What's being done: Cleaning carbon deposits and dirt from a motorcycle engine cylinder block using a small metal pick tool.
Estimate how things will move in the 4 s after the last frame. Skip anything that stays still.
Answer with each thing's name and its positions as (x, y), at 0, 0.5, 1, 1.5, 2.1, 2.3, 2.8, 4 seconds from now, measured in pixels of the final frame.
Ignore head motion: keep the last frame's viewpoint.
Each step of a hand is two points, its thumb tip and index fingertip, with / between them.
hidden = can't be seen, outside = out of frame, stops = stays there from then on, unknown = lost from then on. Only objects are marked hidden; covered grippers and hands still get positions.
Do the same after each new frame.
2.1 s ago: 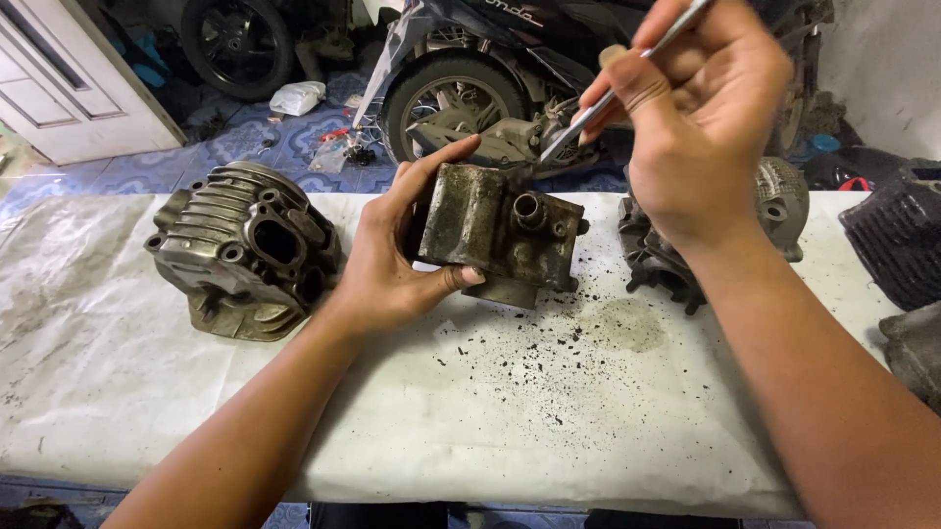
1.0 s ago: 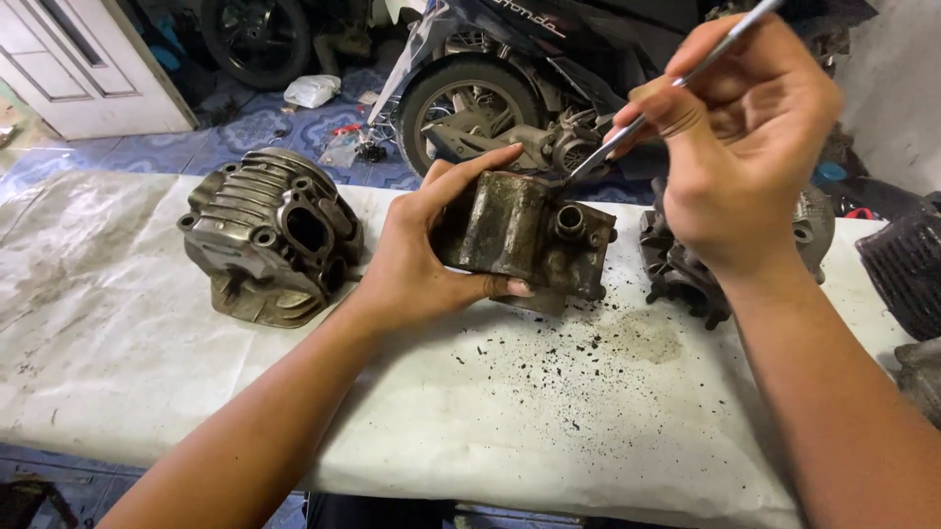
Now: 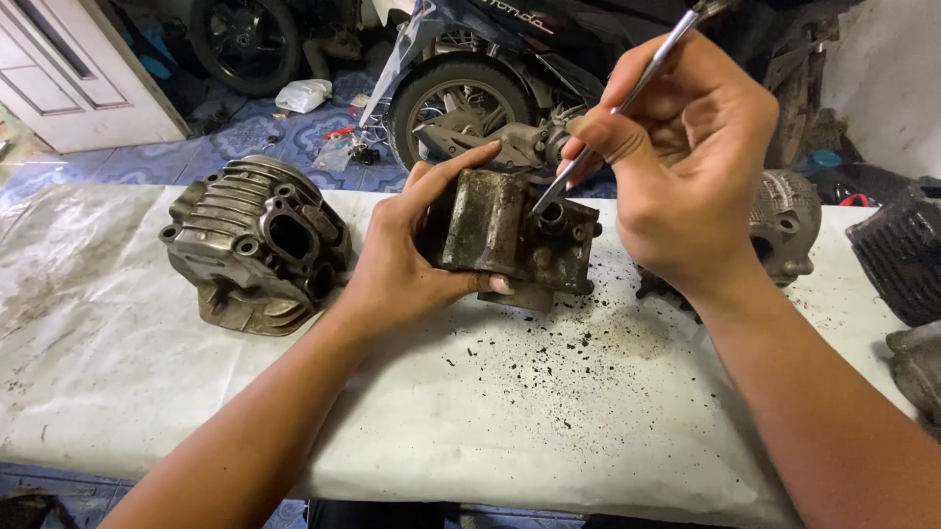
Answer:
slim metal pick tool: (615, 113) (613, 133) (653, 109) (617, 138) (635, 142) (617, 147) (609, 154) (661, 111)
left hand: (522, 294)/(491, 147) (523, 299)/(494, 148) (515, 293)/(488, 145) (511, 284)/(485, 144) (511, 282)/(485, 150) (513, 281)/(486, 152) (514, 281)/(485, 150) (480, 260)/(474, 170)
right hand: (565, 105)/(603, 105) (582, 106)/(598, 119) (601, 86)/(653, 96) (562, 127)/(602, 139) (590, 133)/(616, 129) (563, 136)/(603, 142) (567, 148)/(592, 157) (604, 107)/(653, 102)

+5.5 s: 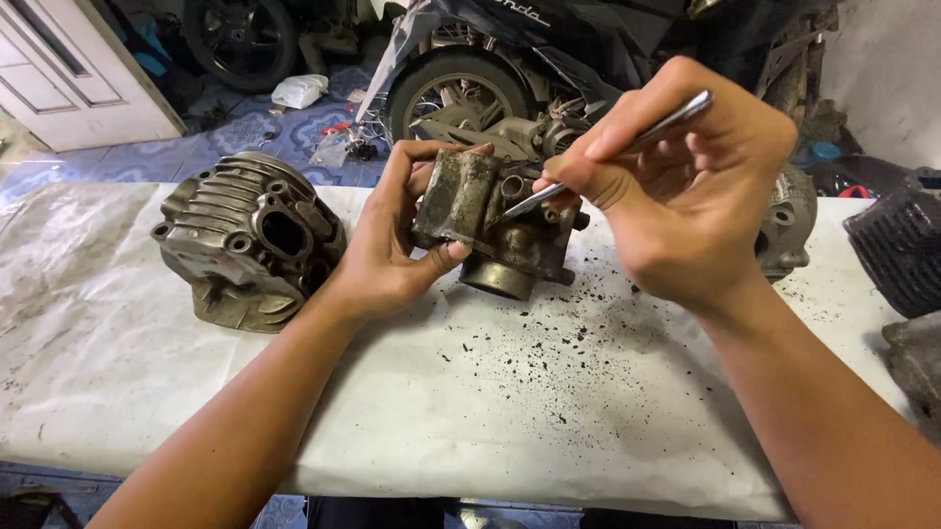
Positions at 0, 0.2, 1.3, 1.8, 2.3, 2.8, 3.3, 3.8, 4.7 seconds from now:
slim metal pick tool: (606, 157) (573, 182) (591, 178) (600, 169) (610, 164) (622, 169) (619, 189) (610, 191) (596, 234)
right hand: (541, 151)/(590, 155) (522, 181)/(551, 194) (557, 175)/(593, 195) (547, 178)/(587, 183) (579, 161)/(613, 182) (605, 173)/(618, 199) (602, 195)/(593, 223) (546, 217)/(581, 219) (576, 217)/(544, 259)

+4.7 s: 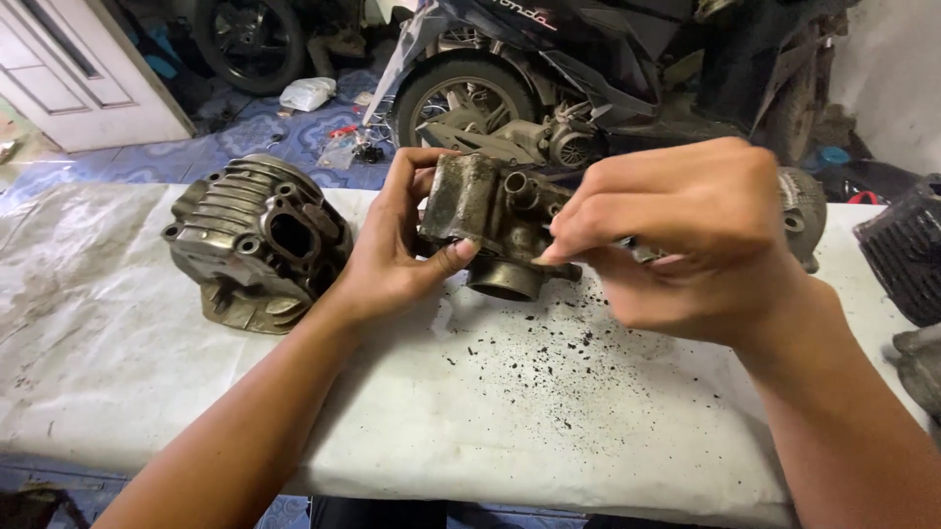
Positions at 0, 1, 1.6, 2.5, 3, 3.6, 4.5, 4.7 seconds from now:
slim metal pick tool: (606, 238) (595, 208) (615, 248) (626, 227) (591, 288) (581, 293) (617, 280) (625, 264)
right hand: (585, 220)/(554, 262) (559, 205)/(550, 226) (546, 255)/(594, 274) (580, 227)/(645, 242) (541, 283)/(601, 314) (547, 268)/(600, 329) (558, 279)/(645, 312) (581, 260)/(649, 295)

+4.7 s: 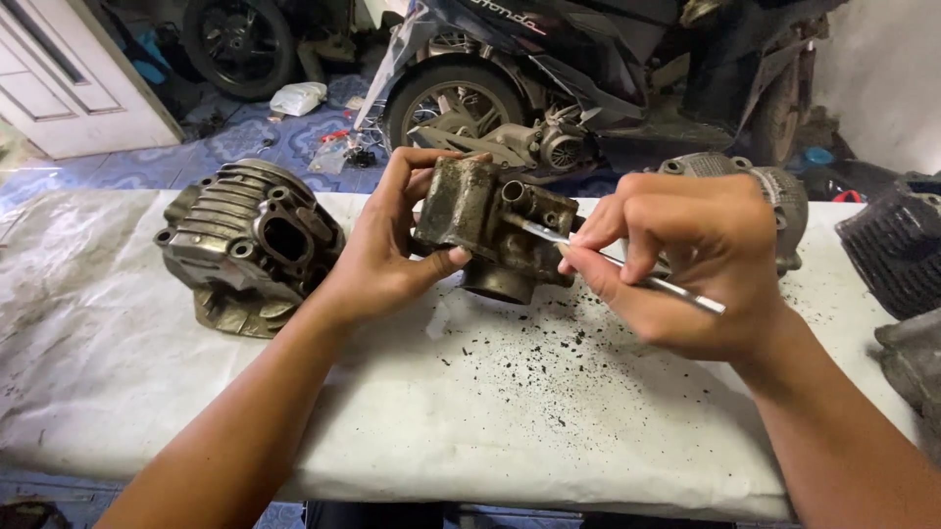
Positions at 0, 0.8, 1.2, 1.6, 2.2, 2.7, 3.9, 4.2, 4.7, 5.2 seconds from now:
slim metal pick tool: (613, 263) (590, 276) (603, 276) (598, 272) (625, 250) (632, 249) (626, 244) (611, 256) (616, 252) (626, 248)
left hand: (474, 252)/(457, 169) (473, 247)/(453, 167) (475, 255)/(460, 165) (471, 253)/(459, 166) (473, 255)/(459, 168) (473, 255)/(459, 167) (473, 256)/(468, 157) (472, 268)/(477, 149) (471, 268)/(476, 143) (475, 261)/(473, 141)
right hand: (570, 260)/(636, 293) (557, 266)/(605, 306) (551, 272)/(633, 301) (561, 262)/(610, 293) (576, 246)/(651, 274) (573, 244)/(654, 277) (580, 255)/(662, 264) (571, 274)/(650, 277) (573, 274)/(652, 277) (579, 262)/(665, 273)

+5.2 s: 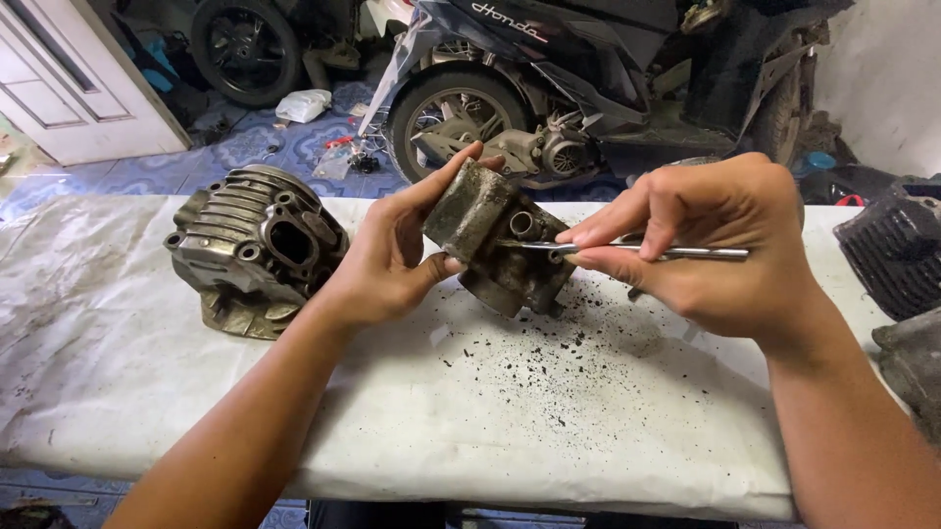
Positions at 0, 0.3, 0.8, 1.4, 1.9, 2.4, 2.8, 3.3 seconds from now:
slim metal pick tool: (622, 250) (604, 263) (605, 257) (610, 256) (608, 249) (637, 250) (614, 231) (603, 239)
left hand: (475, 263)/(473, 146) (472, 259)/(473, 143) (471, 262)/(473, 144) (472, 255)/(452, 148) (479, 256)/(456, 149) (478, 247)/(454, 146) stops
right hand: (576, 264)/(661, 274) (563, 285)/(647, 286) (565, 277)/(641, 279) (558, 258)/(631, 285) (560, 248)/(626, 277) (581, 263)/(659, 268) (567, 230)/(608, 245) (552, 238)/(596, 255)

